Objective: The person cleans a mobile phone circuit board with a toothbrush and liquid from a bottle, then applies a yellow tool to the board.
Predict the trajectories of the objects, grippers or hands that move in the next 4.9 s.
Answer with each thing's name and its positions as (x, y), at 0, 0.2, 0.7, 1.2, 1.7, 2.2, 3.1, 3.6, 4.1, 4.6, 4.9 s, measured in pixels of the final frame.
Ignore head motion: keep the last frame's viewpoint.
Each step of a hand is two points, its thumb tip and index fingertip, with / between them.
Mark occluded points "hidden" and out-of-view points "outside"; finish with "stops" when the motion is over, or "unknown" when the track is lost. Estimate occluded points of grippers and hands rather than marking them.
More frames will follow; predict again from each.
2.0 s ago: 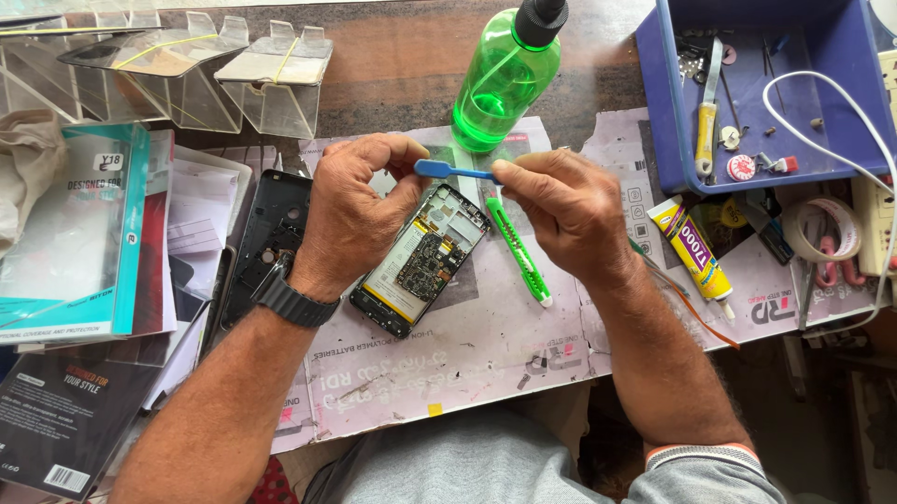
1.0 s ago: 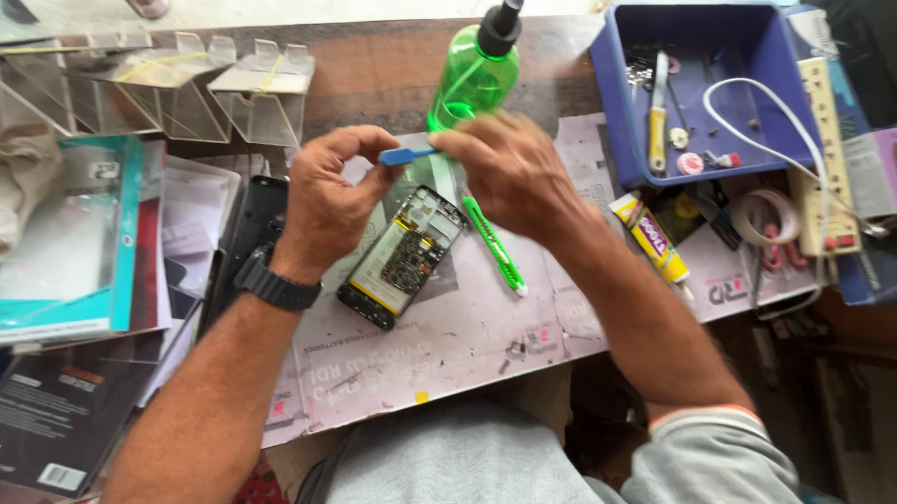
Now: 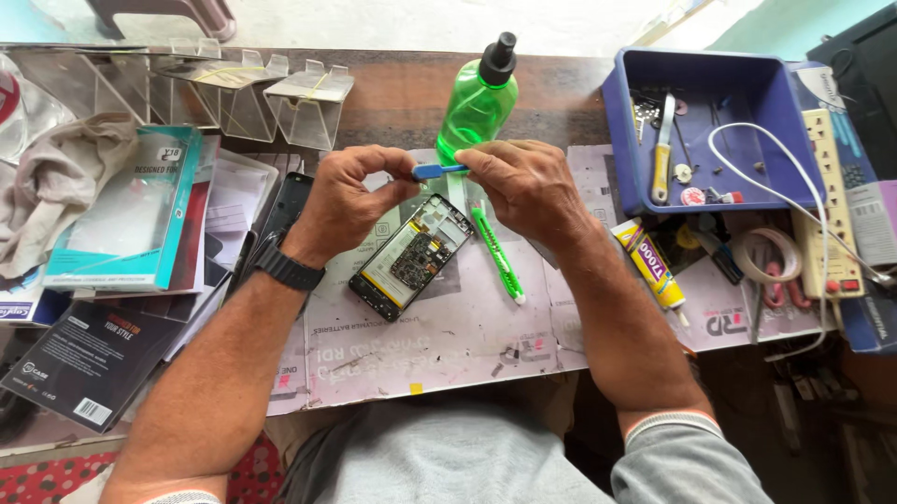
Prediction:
blue toothbrush: (471, 168) (460, 170) (462, 170) (465, 169) (459, 169) (464, 173) (453, 176) (460, 168) (450, 180) (451, 175) (455, 169)
left hand: (417, 186)/(417, 172) (413, 187)/(414, 175) (408, 181)/(408, 167) (411, 187)/(409, 175) (410, 186)/(408, 177) (407, 180)/(404, 163) (408, 183)/(406, 171) (406, 183)/(404, 165) (412, 183)/(407, 175) (407, 183)/(403, 173) (401, 181)/(400, 168)
right hand: (473, 169)/(460, 155) (460, 175)/(452, 159) (456, 183)/(449, 160) (456, 180)/(449, 160) (465, 175)/(448, 154) (458, 182)/(446, 162) (451, 175)/(438, 158) (461, 178)/(446, 158) (456, 176)/(439, 162) (450, 181)/(436, 161) (450, 181)/(441, 158)

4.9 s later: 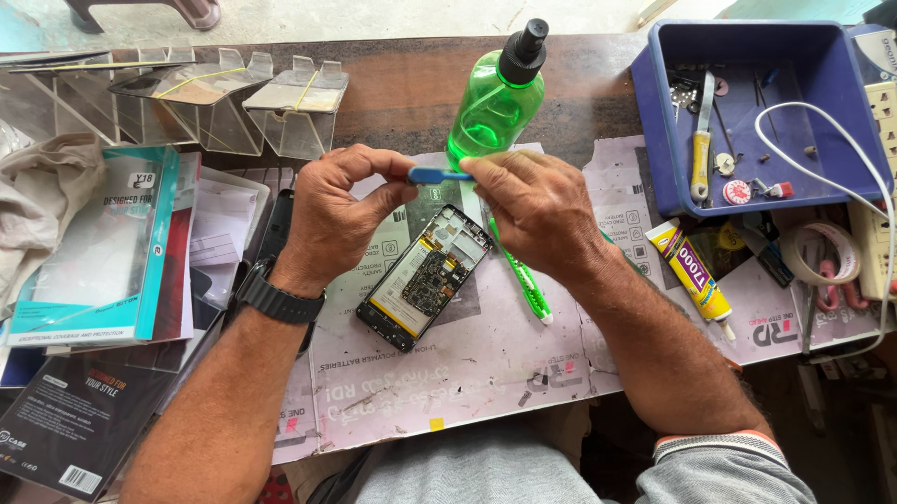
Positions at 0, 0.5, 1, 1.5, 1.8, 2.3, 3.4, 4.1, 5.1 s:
blue toothbrush: (479, 176) (491, 167) (484, 181) (481, 181) (478, 186) (482, 181) (491, 183) (486, 243) (485, 205)
small phone component: hidden (410, 170) (410, 181) (409, 180) (408, 180) (411, 182) hidden (400, 220) hidden
phone circuit board: (435, 281) (435, 281) (435, 281) (435, 281) (435, 281) (435, 281) (435, 281) (454, 272) (391, 224)
left hand: (418, 193)/(416, 178) (411, 186)/(408, 169) (408, 183)/(400, 185) (402, 181)/(398, 185) (400, 178)/(398, 184) (398, 179)/(396, 182) (411, 223)/(399, 212) (445, 299)/(417, 275) (399, 209)/(411, 202)
right hand: (473, 190)/(463, 165) (485, 177)/(480, 151) (477, 189)/(470, 162) (477, 191)/(468, 167) (474, 196)/(463, 172) (477, 187)/(470, 166) (492, 193)/(488, 175) (466, 267)/(466, 245) (474, 218)/(462, 195)

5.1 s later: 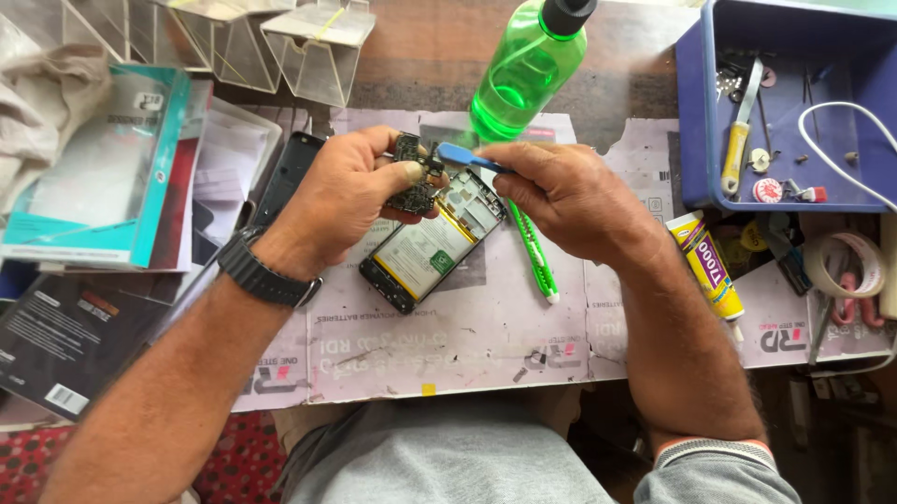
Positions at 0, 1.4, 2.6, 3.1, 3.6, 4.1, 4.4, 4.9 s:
blue toothbrush: (510, 171) (496, 157) (487, 232) (481, 235) (481, 230) (497, 178) (498, 176) (508, 169)
phone circuit board: (415, 176) (404, 172) (396, 186) (392, 189) (390, 189) (395, 182) stops
left hand: (419, 166)/(432, 160) (412, 182)/(432, 174) (407, 186)/(430, 185) (406, 190)/(422, 193) (407, 187)/(423, 193) stops
right hand: (497, 183)/(487, 157) (481, 165)/(457, 145) (468, 254)/(475, 246) (462, 263)/(472, 252) (456, 242)/(463, 238) (475, 181)/(454, 162) (474, 187)/(449, 168) (479, 173)/(462, 153)

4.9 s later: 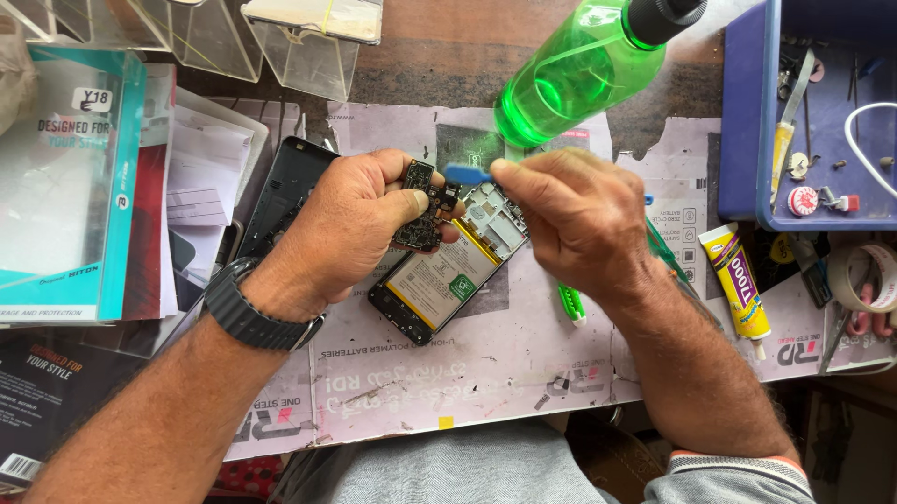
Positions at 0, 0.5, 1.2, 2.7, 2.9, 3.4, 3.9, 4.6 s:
phone circuit board: (423, 206) (424, 204) (431, 201) (437, 201) (438, 202) (441, 207) (439, 204) (436, 201)

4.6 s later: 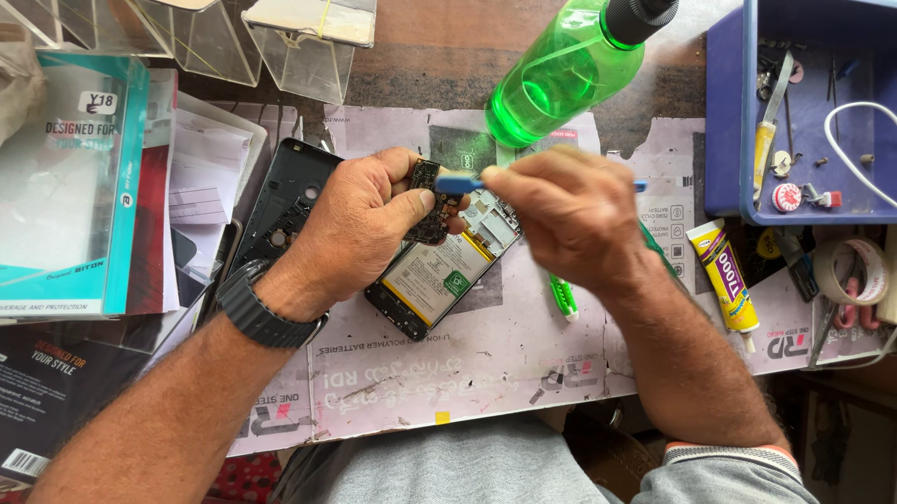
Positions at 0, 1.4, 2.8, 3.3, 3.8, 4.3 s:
blue toothbrush: (538, 183) (532, 189) (514, 214) (536, 283) stops
phone circuit board: (432, 202) (431, 199) (426, 179) (417, 177) (424, 157) (413, 159)
green spray bottle: (568, 71) (568, 71) (568, 71) (568, 71) (575, 35) (635, 199)
left hand: (432, 193)/(449, 199) (432, 190)/(445, 198) (423, 169)/(446, 161) (416, 174)/(437, 159) (419, 154)/(442, 141) (412, 146)/(432, 131)
right hand: (508, 184)/(490, 170) (499, 181)/(483, 176) (508, 205)/(521, 196) (571, 128)/(641, 104) (541, 68)/outside (563, 236)/(648, 105)

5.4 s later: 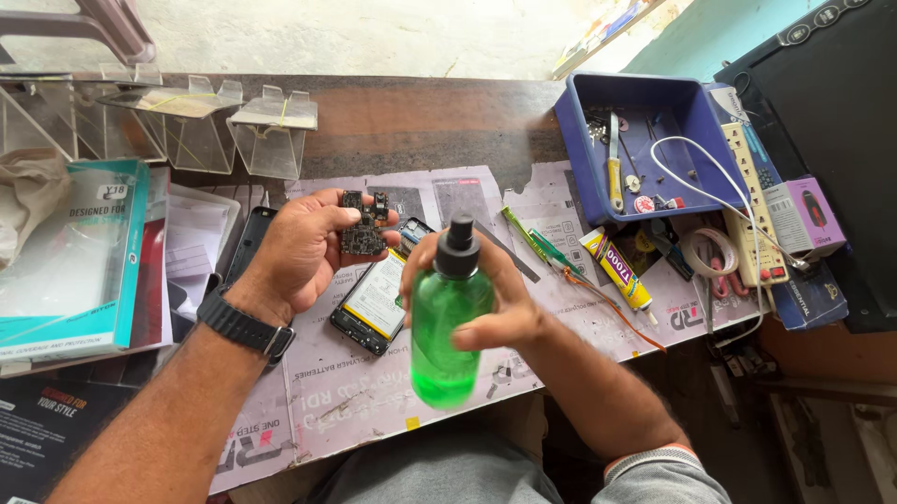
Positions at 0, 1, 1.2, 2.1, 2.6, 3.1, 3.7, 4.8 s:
green spray bottle: (451, 322) (426, 366) (427, 372) (491, 313) (454, 317) (459, 299) (467, 272) (436, 117)
left hand: (350, 212)/(369, 205) (346, 213)/(365, 197) (349, 217)/(367, 202) (356, 219)/(375, 204) (337, 197)/(383, 206) (338, 197)/(382, 203) (341, 198)/(382, 204) (342, 203)/(382, 206)
right hand: (456, 348)/(425, 266) (443, 406)/(426, 308) (434, 423)/(423, 324) (523, 307)/(474, 164) (417, 329)/(387, 233) (424, 304)/(403, 220) (426, 274)/(416, 178) unknown

